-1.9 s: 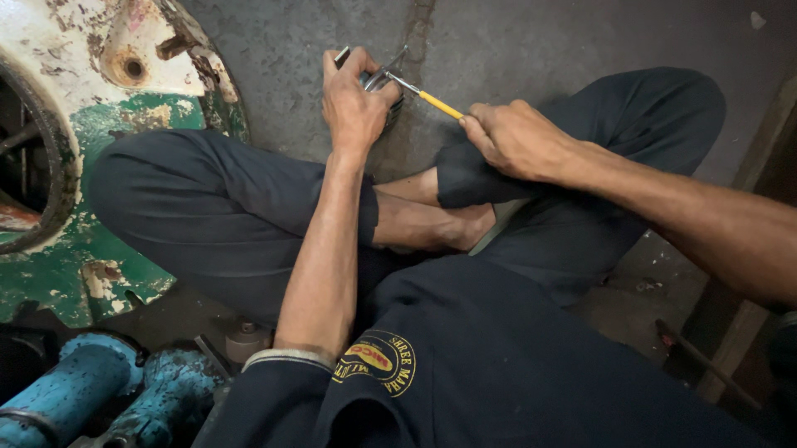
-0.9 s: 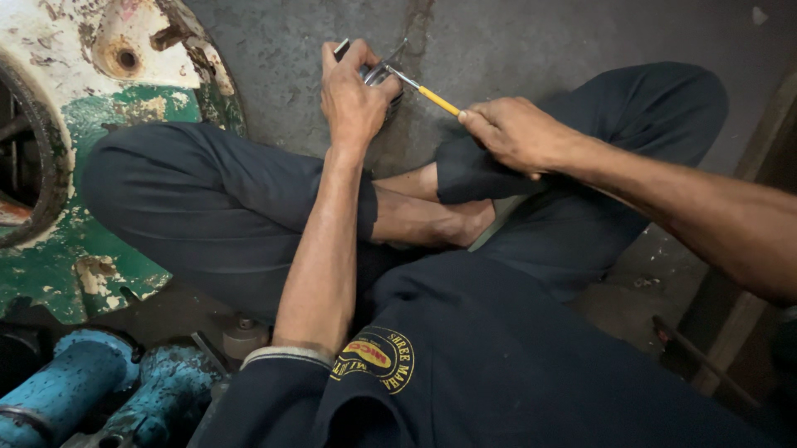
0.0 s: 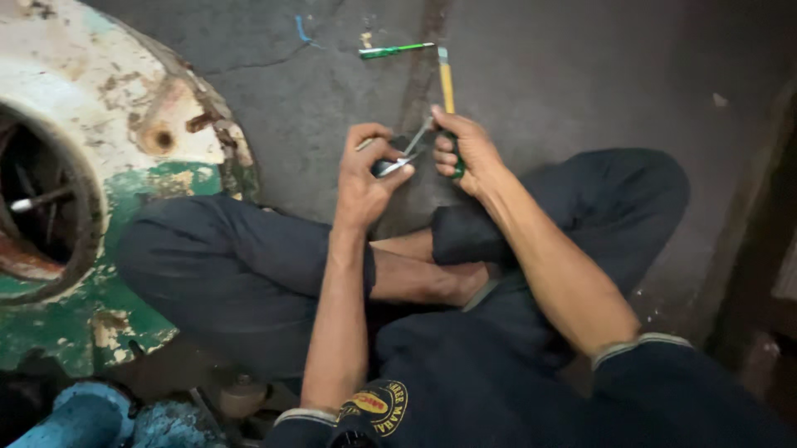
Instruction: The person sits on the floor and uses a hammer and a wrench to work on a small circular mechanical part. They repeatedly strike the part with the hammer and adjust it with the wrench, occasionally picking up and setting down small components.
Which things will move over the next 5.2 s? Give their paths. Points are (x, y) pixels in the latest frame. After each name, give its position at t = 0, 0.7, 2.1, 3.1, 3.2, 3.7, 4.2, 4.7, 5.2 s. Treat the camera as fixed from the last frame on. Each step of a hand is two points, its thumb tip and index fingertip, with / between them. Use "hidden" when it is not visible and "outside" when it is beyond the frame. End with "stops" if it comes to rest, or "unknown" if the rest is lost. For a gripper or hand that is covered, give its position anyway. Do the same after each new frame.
yellow-shaft screwdriver with green handle: (448, 106) (456, 106) (451, 104) (458, 109) (460, 105) (462, 118) (430, 136) (447, 133) (449, 149)
small silver wrench: (418, 136) (416, 133) (423, 148) (428, 152) (428, 149) (430, 155) (421, 150) (419, 146) (369, 125)
left hand: (410, 172)/(397, 156) (405, 188)/(395, 127) (419, 174)/(410, 157) (416, 179)/(408, 168) (415, 177)/(408, 168) (416, 178)/(410, 159) (411, 169)/(416, 155) (410, 174)/(408, 158) (395, 152)/(380, 152)
right hand: (435, 111)/(435, 129) (435, 116)/(433, 122) (435, 124)/(432, 133) (435, 124)/(439, 136) (434, 125)/(440, 136) (431, 137)/(441, 145) (409, 155)/(421, 151) (426, 172)/(438, 142) (448, 190)/(452, 162)

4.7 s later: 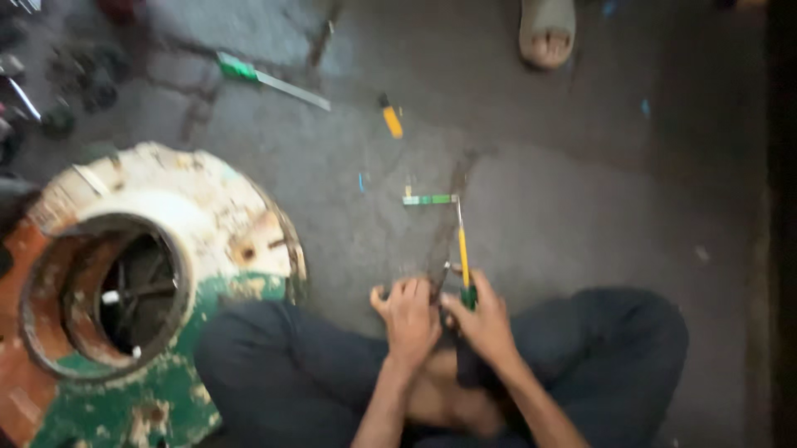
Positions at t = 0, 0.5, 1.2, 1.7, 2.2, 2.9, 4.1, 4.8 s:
round black horn with metal bracket: (418, 299) (407, 293) (419, 289) (421, 286) (422, 280) stops
yellow-shaft screwdriver with green handle: (466, 268) (468, 279) (451, 297) (475, 307) (482, 306) (481, 296) (484, 296) (487, 292)
small silver wrench: (442, 279) (396, 252) (403, 257) (401, 258) (401, 257) (403, 255) (404, 254) (404, 248)
left hand: (433, 303)/(432, 288) (418, 277)/(405, 275) (449, 272)/(418, 262) (442, 270)/(416, 263) (442, 268)/(415, 258) (443, 267)/(418, 258) stops
right hand: (447, 301)/(458, 274) (467, 317)/(470, 289) (459, 326)/(467, 305) (494, 334)/(496, 309) (498, 328)/(501, 304) (523, 315)/(497, 299) (517, 317)/(499, 297) (497, 313)/(524, 301)

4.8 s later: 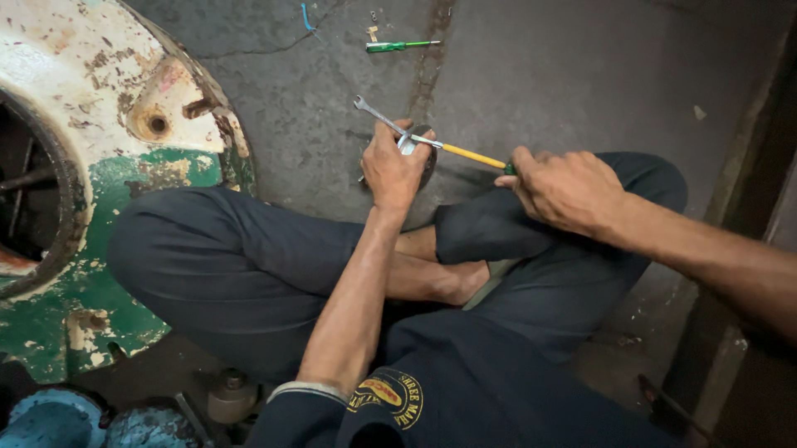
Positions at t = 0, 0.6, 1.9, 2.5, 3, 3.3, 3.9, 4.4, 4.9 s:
round black horn with metal bracket: (411, 153) (412, 153) (440, 193) (442, 185) (437, 174) (435, 171) (441, 173) (441, 166) (442, 165)
yellow-shaft screwdriver with green handle: (488, 161) (488, 161) (537, 87) (524, 91) (520, 92) (520, 89) (539, 101) stops
small silver wrench: (380, 117) (383, 113) (482, 153) (476, 162) (469, 160) (469, 160) (477, 169) (477, 168) (482, 163)
left hand: (431, 136)/(402, 122) (431, 136)/(405, 121) (458, 194)/(429, 150) (458, 204)/(445, 176) (460, 197)/(450, 172) (459, 195)/(449, 173) (469, 197)/(459, 180) (470, 187)/(459, 171) (470, 188)/(466, 168)
right hand: (500, 184)/(532, 168) (496, 178)/(516, 177) (498, 119)/(491, 139) (494, 124)/(489, 145) (491, 122)/(488, 139) (492, 121)/(488, 139) (501, 135)/(502, 149) (495, 140)/(493, 159) (495, 140)/(494, 152)

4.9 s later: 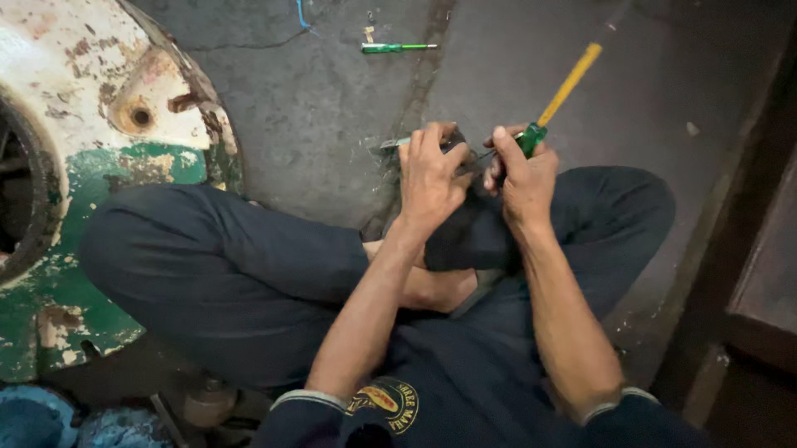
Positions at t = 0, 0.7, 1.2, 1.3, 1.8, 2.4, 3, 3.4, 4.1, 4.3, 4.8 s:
yellow-shaft screwdriver with green handle: (555, 103) (522, 94) (481, 82) stops
small silver wrench: (484, 154) (486, 123) (499, 125) (508, 121) (554, 140) (533, 145) (492, 146) (489, 155) stops
left hand: (469, 178)/(467, 157) (474, 169)/(457, 154) (476, 172)/(468, 146) (477, 179)/(471, 141) (474, 177)/(450, 122) (460, 184)/(464, 131) (463, 176)/(452, 139) (461, 175)/(449, 143) stops
right hand: (501, 131)/(498, 145) (504, 112)/(530, 94) (484, 135)/(476, 127) (490, 129)/(484, 118) (585, 142)/(566, 131) (570, 126)/(534, 142) (514, 122)/(491, 143) (511, 134)/(494, 152) (505, 130)/(487, 149) stops

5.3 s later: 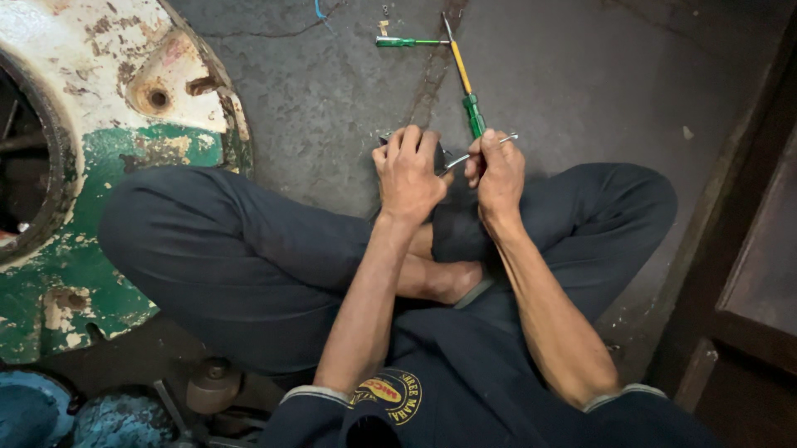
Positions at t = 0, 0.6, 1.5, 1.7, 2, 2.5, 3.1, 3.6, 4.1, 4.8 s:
round black horn with metal bracket: (423, 157) (425, 152) (360, 108) (358, 129) (358, 131) (349, 127) (338, 123) (335, 123) (352, 127) (362, 125)
small silver wrench: (478, 152) (480, 149) (495, 117) (477, 116) (475, 100) (456, 56) stops
left hand: (448, 171)/(436, 139) (449, 169)/(438, 133) (392, 115)/(355, 85) (401, 131)/(382, 99) (408, 149)/(393, 107) (344, 142)/(345, 131) (386, 140)/(385, 130) (373, 122)/(375, 110) (364, 145)/(377, 95) (385, 159)/(387, 87)
right hand: (492, 131)/(474, 151) (491, 132)/(474, 151) (512, 116)/(502, 114) (465, 116)/(468, 99) (435, 130)/(466, 89) (388, 65)/(386, 50) (352, 16)/(345, 5) (341, 15)/(342, 4) (367, 12)/outside (409, 106)/(408, 98)

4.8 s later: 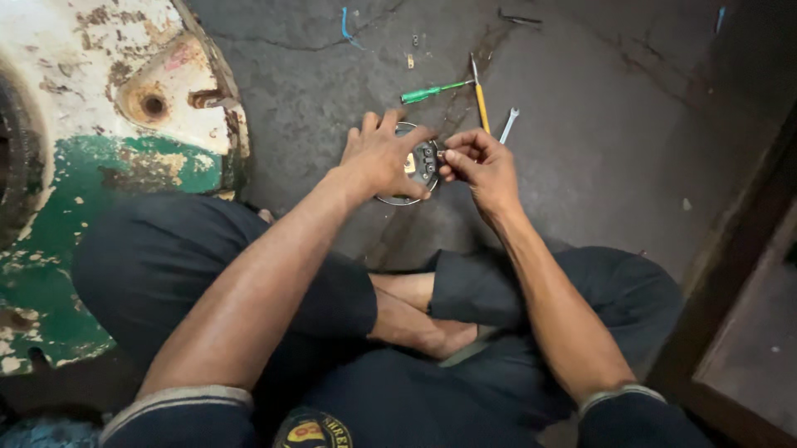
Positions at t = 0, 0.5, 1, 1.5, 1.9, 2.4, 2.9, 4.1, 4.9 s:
right hand: (451, 153)/(450, 145) (439, 148)/(442, 141) (439, 151)/(445, 143) (436, 149)/(441, 144) (423, 58)/(427, 47) (407, 22)/(419, 11) (441, 97)/(446, 92) (435, 154)/(438, 141) (440, 155)/(439, 141)

